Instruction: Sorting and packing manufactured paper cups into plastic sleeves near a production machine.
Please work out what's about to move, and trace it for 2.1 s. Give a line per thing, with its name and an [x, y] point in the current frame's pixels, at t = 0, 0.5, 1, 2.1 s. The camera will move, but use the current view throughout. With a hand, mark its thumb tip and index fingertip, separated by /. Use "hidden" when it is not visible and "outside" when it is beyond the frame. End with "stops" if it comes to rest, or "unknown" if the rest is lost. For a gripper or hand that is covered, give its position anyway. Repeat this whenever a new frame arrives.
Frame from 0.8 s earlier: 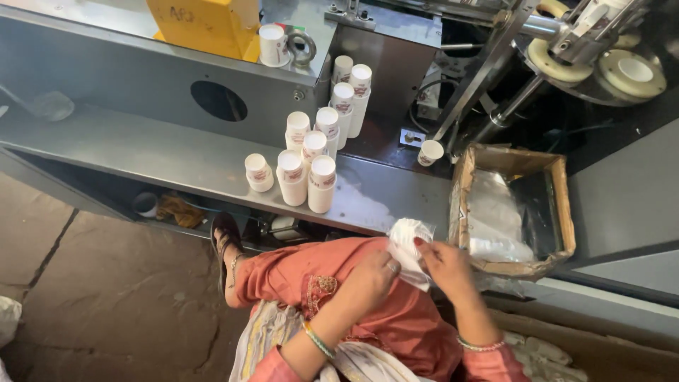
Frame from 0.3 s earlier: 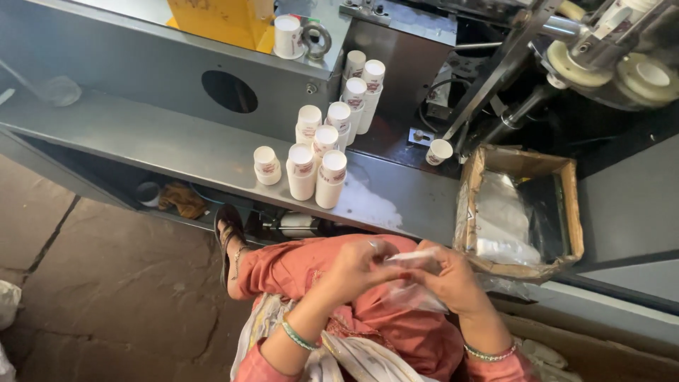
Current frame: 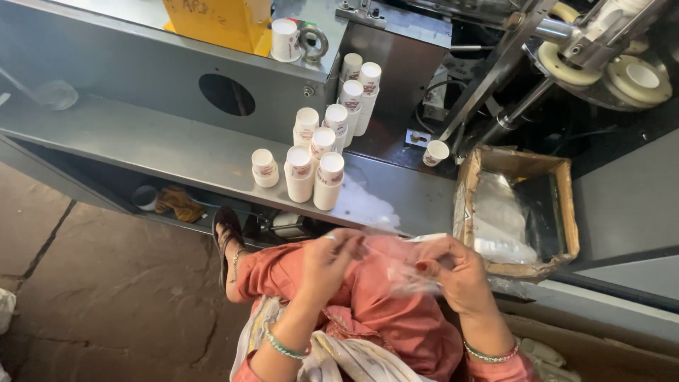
clear plastic sleeve: [397, 261] [366, 278] [352, 266] [365, 261]
stack of white paper cups: [335, 125] [335, 125] [328, 115] [351, 179]
left hand: [359, 243]/[364, 241] [322, 244]/[325, 245] [336, 264]/[336, 259] [352, 233]/[357, 227]
right hand: [421, 267]/[426, 260] [403, 302]/[408, 294] [329, 121]/[332, 108] [387, 263]/[391, 263]

